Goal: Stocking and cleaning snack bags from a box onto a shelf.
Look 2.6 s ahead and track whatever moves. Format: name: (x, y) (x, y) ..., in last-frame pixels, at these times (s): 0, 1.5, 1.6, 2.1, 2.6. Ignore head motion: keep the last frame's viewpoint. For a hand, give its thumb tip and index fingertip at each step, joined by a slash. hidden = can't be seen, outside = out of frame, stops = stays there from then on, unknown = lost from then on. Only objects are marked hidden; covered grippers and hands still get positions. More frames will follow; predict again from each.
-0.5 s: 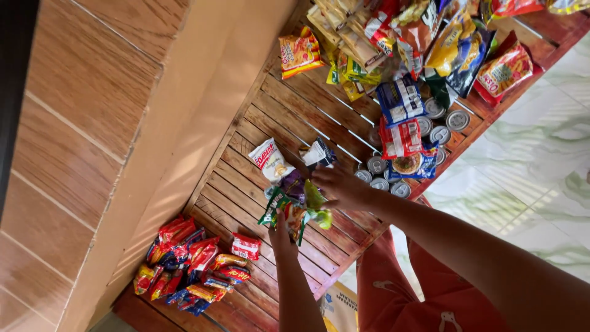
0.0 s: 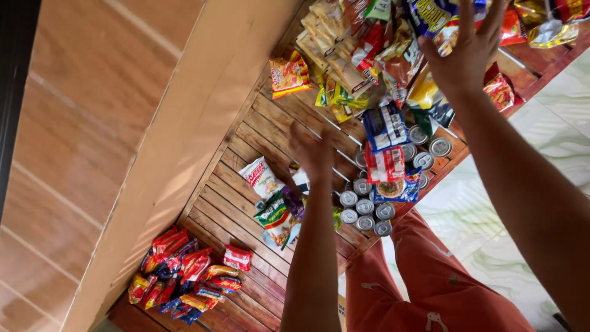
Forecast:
bunch of blue and yellow snack bags: (435, 41) (296, 187) (287, 204) (256, 232) (256, 225)
left hand: (327, 129)/(291, 124) (301, 219)/(271, 215) (292, 234)/(267, 231) (262, 253)/(241, 254) (272, 270)/(248, 269)
right hand: (427, 51)/(462, 3) (298, 182)/(302, 167) (287, 201)/(290, 188) (250, 240)/(253, 233) (259, 231)/(258, 224)

